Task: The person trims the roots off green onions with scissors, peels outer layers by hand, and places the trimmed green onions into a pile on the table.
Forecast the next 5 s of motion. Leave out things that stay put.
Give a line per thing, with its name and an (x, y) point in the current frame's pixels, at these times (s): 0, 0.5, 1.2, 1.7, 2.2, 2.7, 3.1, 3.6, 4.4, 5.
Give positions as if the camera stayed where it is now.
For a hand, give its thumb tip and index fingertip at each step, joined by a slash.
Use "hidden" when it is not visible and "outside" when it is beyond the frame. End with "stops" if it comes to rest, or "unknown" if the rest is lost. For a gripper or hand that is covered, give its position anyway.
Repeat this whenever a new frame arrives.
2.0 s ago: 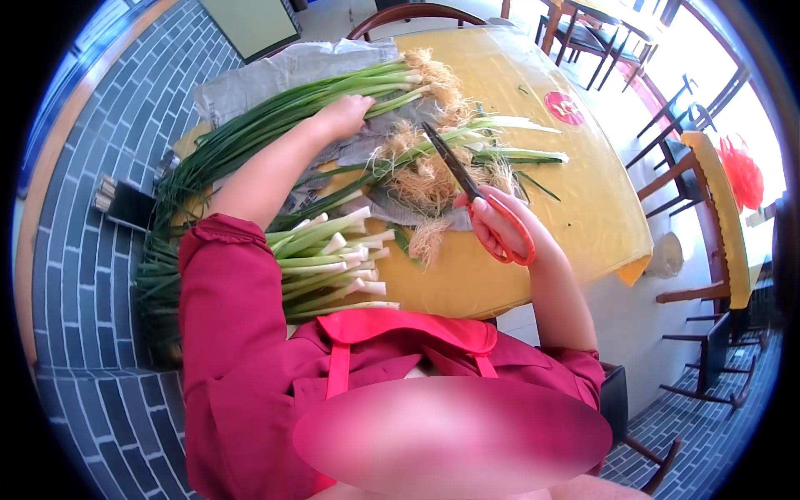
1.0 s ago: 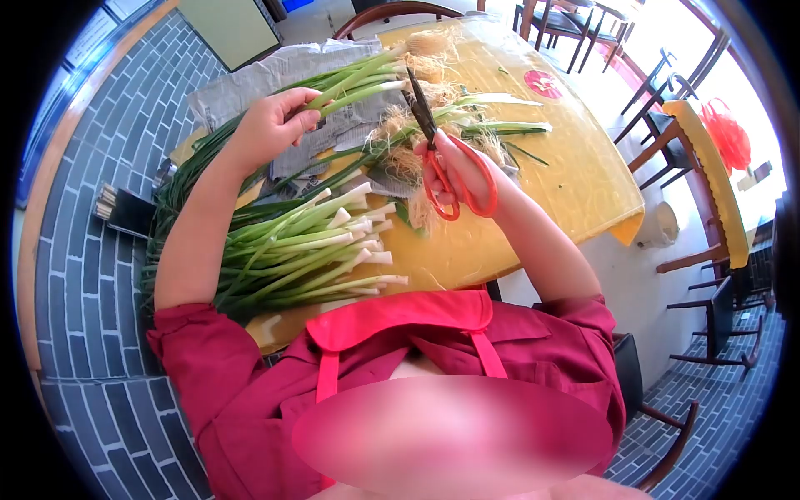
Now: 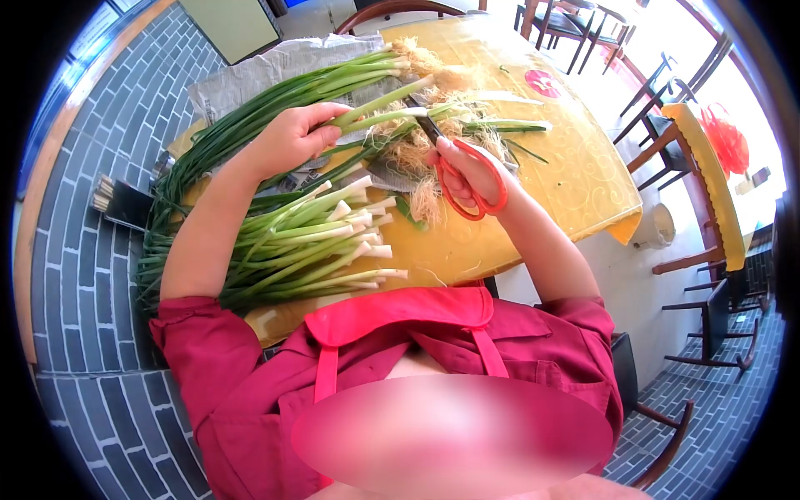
red-handled scissors: (444, 146) (461, 150) (456, 145) (460, 151) (465, 153) (468, 159) (471, 157) (475, 158) (448, 144) (444, 147)
pair of slender green onions: (315, 129) (318, 122) (324, 132) (323, 142) (115, 147) (82, 237) (254, 221) hidden hidden hidden
green onion with thick white base: hidden hidden hidden hidden hidden hidden hidden (312, 85) (304, 103) (315, 121)
right hand: (441, 142)/(436, 169) (442, 159)/(444, 155) (437, 148)/(442, 154) (446, 156)/(462, 178) (463, 155)/(452, 167) (465, 162)/(452, 171) (469, 162)/(459, 169) (473, 168)/(462, 169) (437, 152)/(429, 150) (430, 150)/(425, 145)

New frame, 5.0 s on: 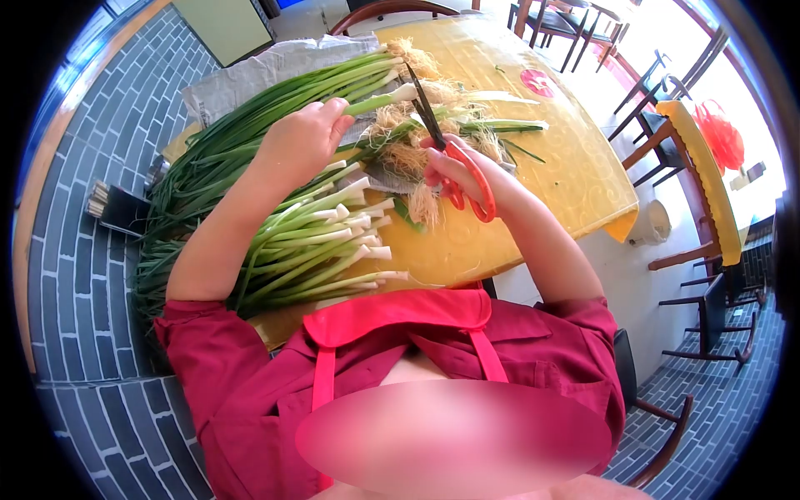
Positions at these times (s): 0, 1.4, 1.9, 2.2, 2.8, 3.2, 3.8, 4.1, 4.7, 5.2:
red-handled scissors: (442, 147) (459, 153) (470, 153) (470, 154) (469, 157) (466, 157) (453, 144) stops
green onion with thick white base: (312, 122) (89, 170) hidden (145, 168) (277, 222) hidden hidden hidden hidden hidden
green onion with long leaves: hidden hidden hidden hidden hidden (329, 113) (314, 126) (320, 130) (325, 135) (329, 140)
right hand: (430, 151)/(424, 146) (454, 158)/(442, 165) (464, 159)/(449, 164) (465, 160)/(449, 167) (467, 165)/(454, 168) (464, 162)/(451, 170) (443, 149)/(448, 174) stops

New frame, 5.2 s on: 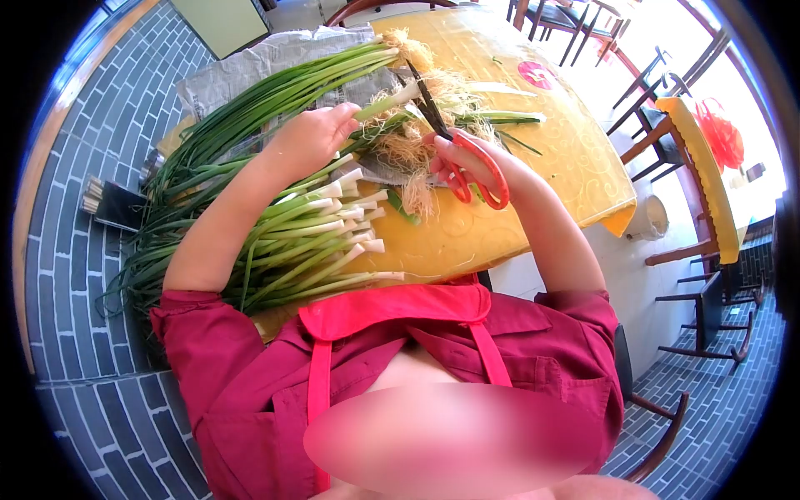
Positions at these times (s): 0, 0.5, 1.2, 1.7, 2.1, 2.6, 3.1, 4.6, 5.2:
red-handled scissors: (445, 135) (444, 132) (459, 128) (463, 135) (466, 140) (463, 139) (466, 141) (450, 155) (458, 149)
green onion with long leaves: (322, 131) (328, 137) (312, 104) (154, 150) hidden (255, 225) (263, 217) hidden hidden
bunch of thick green onions: hidden hidden hidden hidden hidden hidden (292, 92) (295, 143) (303, 124)
left hand: (354, 124)/(355, 111) (358, 130)/(363, 117) (343, 92)/(342, 83) unknown
right hand: (437, 138)/(441, 168) (435, 138)/(446, 164) (455, 128)/(447, 151) unknown

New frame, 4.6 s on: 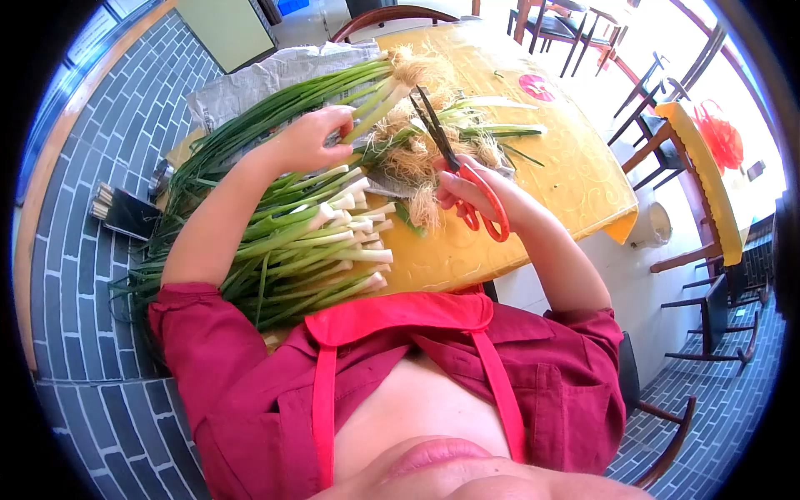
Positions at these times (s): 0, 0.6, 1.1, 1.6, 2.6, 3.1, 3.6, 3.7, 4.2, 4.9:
red-handled scissors: (455, 167) (463, 162) (469, 160) (466, 158) (463, 164) (465, 164) (469, 165) (476, 159) stops
bunch of thick green onions: (306, 156) (314, 138) (327, 140) (332, 150) (96, 208) (179, 218) (263, 220) stops
small bunch of green onions: hidden hidden hidden hidden (296, 133) (296, 133) (296, 133) (300, 127) (297, 122) (276, 159)
left hand: (342, 147)/(345, 131) (365, 132)/(363, 110) (376, 138)/(377, 112) (377, 149)/(380, 124) unknown
right hand: (443, 176)/(440, 173) (452, 173)/(452, 168) (456, 165)/(455, 167) (453, 163)/(473, 186) (459, 167)/(449, 183) (462, 167)/(450, 181) (470, 170)/(455, 179) stops

